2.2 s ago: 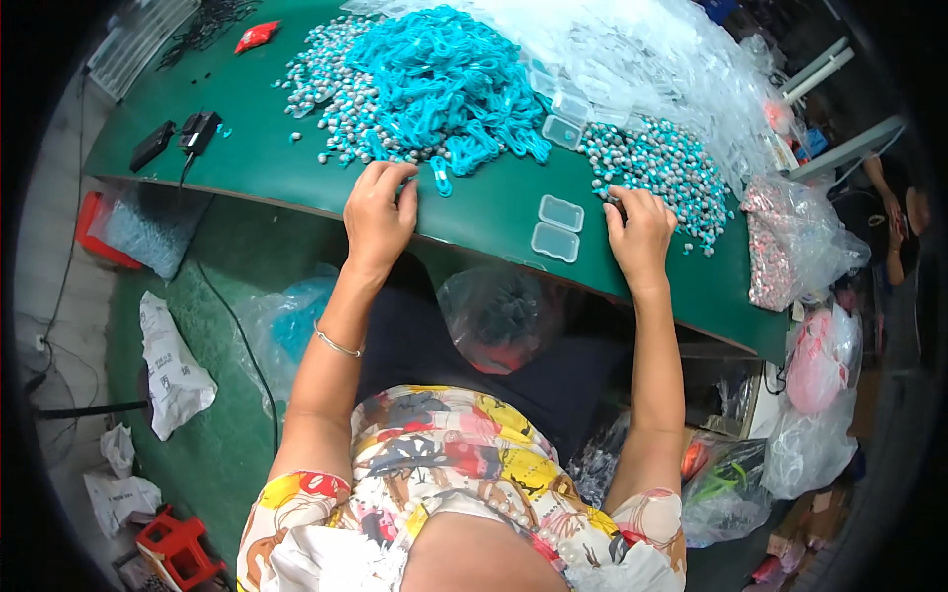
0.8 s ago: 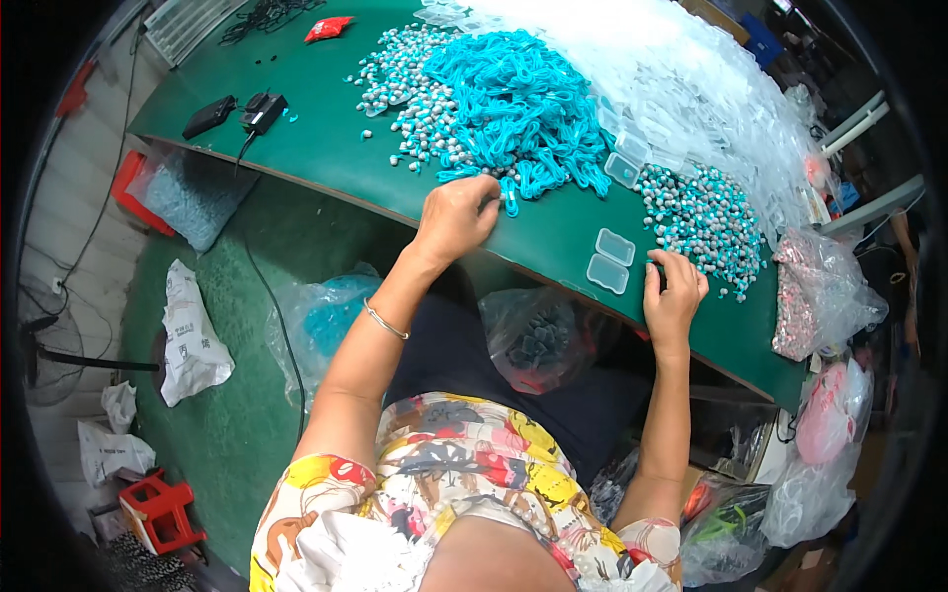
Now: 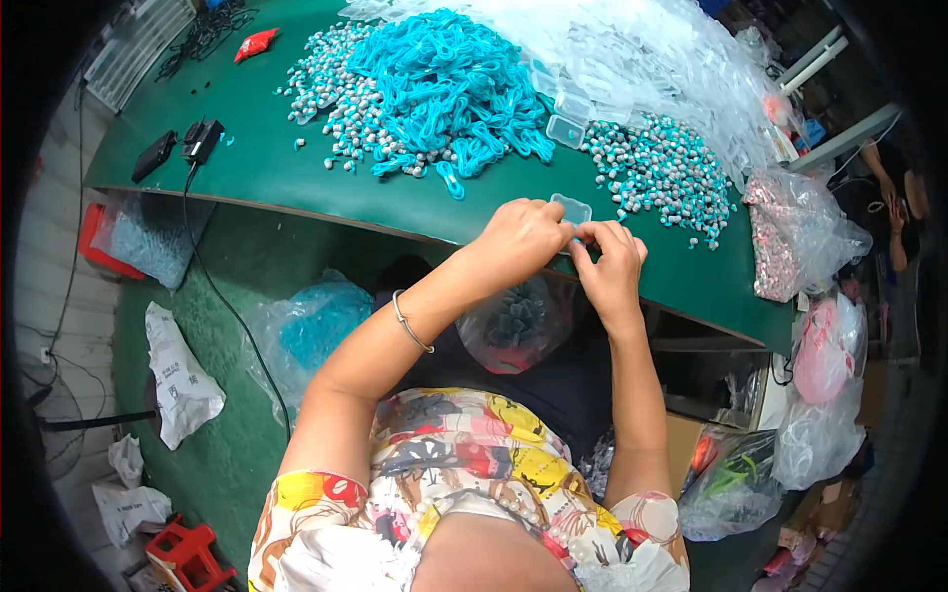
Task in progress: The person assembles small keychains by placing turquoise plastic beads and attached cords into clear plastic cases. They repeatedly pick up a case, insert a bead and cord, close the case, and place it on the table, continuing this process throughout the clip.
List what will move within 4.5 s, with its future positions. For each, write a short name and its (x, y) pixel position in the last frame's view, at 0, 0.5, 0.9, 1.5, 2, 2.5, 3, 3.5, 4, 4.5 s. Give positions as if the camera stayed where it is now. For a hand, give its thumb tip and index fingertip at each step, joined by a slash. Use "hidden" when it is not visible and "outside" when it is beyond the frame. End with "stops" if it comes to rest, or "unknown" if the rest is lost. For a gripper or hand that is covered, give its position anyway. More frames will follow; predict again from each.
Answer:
clear plastic case: (569, 222) (569, 226) (574, 225) (567, 234) (568, 229) (569, 223) (569, 226) (568, 223) (568, 241) (554, 245)
turquoise cord: (452, 181) (452, 181) (452, 181) (452, 181) (460, 179) (569, 214) (569, 235) (568, 235) (568, 242) (555, 245)
left hand: (547, 242)/(556, 235) (555, 253)/(561, 224) (557, 242)/(560, 233) (552, 254)/(559, 248) (547, 255)/(555, 250) (553, 252)/(560, 238) (553, 250)/(556, 231) (553, 249)/(554, 231) (556, 247)/(563, 214) (548, 248)/(534, 240)
right hand: (572, 245)/(577, 235) (584, 240)/(584, 235) (581, 239)/(581, 236) (552, 197)/(552, 193) (488, 179)/(485, 178) (591, 223)/(595, 220) (589, 226)/(583, 208) (589, 223)/(592, 195) (579, 254)/(583, 233) (561, 230)/(556, 221)

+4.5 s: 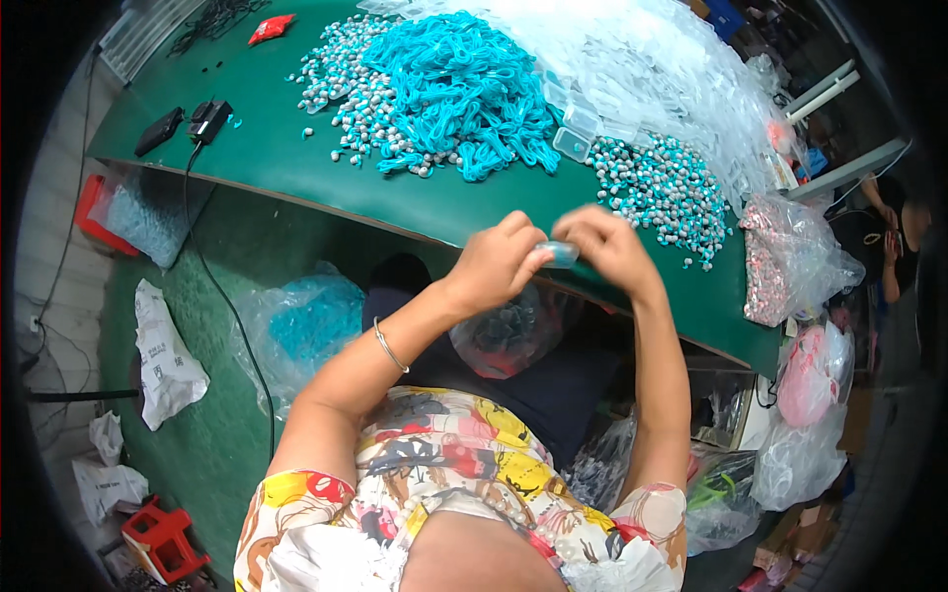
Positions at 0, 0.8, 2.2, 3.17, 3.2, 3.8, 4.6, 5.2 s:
clear plastic case: (576, 133) (584, 189) (571, 235) (565, 231) stops
turquoise cord: hidden hidden hidden hidden hidden hidden (574, 189) (560, 243)
left hand: (550, 258)/(537, 248) (526, 209)/(534, 197) (553, 241)/(561, 231) (550, 261)/(557, 237) (550, 260)/(558, 236) (551, 261)/(554, 241) (551, 261)/(554, 235) (548, 261)/(552, 231)
right hand: (564, 241)/(559, 232) (595, 204)/(593, 194) (583, 254)/(581, 248) (572, 249)/(577, 237) (571, 250)/(574, 240) (568, 252)/(573, 249) (584, 204)/(588, 193) (575, 227)/(581, 212)

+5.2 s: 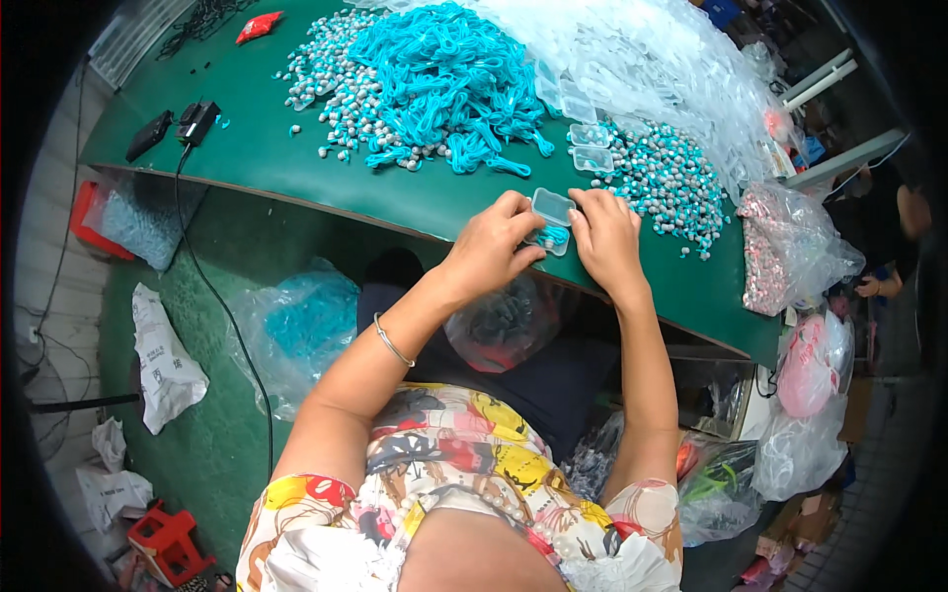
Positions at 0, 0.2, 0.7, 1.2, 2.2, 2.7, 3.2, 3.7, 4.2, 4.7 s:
clear plastic case: (551, 222) (556, 227) (553, 246) (551, 260) (547, 305) (548, 332) (559, 319) (563, 325) (539, 325) hidden
clear plastic case: (590, 147) (590, 147) (590, 147) (590, 147) (590, 147) (590, 147) (590, 147) (590, 147) (592, 148) (565, 205)
turquoise cord: (551, 235) (551, 233) hidden hidden (547, 307) (548, 334) (559, 320) (563, 327) hidden hidden
left hand: (540, 254)/(543, 224) (543, 254)/(548, 212) (546, 251)/(537, 236) (543, 272)/(537, 255) (539, 339)/(527, 294) (538, 360)/(519, 328) (550, 342)/(533, 308) (551, 340)/(542, 312) (535, 332)/(526, 317) (518, 249)/(520, 234)
right hand: (567, 218)/(572, 203) (566, 224)/(576, 204) (556, 256)/(555, 238) (554, 271)/(555, 252) (550, 320)/(557, 294) (552, 342)/(559, 322) (559, 335)/(568, 311) (555, 337)/(564, 314) (601, 169)/(604, 159) (567, 235)/(567, 230)

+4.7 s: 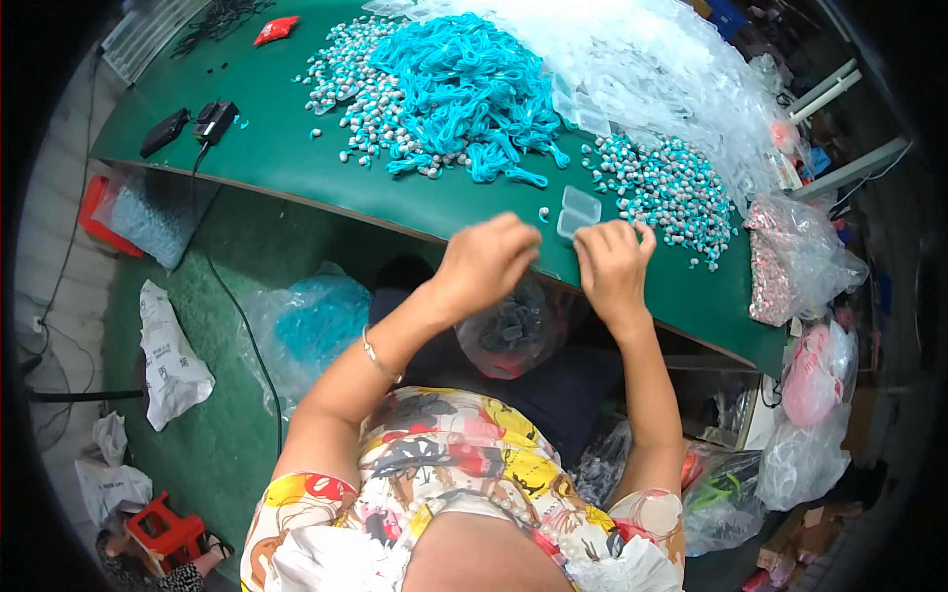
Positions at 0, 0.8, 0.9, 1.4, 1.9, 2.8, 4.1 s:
clear plastic case: (578, 213) (572, 226) (572, 226) (564, 227) (565, 244) (564, 232) (568, 249)
turquoise cord: (526, 176) (526, 176) (526, 176) (526, 176) (526, 177) (561, 239) (568, 248)
gray and turquoise bead: hidden (612, 198) (599, 223) hidden hidden hidden hidden
left hand: (532, 256)/(534, 241) (535, 216)/(537, 208) (544, 224)/(546, 215) (548, 248)/(543, 237) (549, 260)/(552, 237) (548, 258)/(553, 219) (559, 254)/(547, 241)
right hand: (580, 242)/(580, 238) (611, 202)/(612, 193) (600, 229)/(601, 218) (567, 250)/(567, 245) (537, 183)/(538, 171) (576, 247)/(580, 235) (567, 259)/(568, 242)

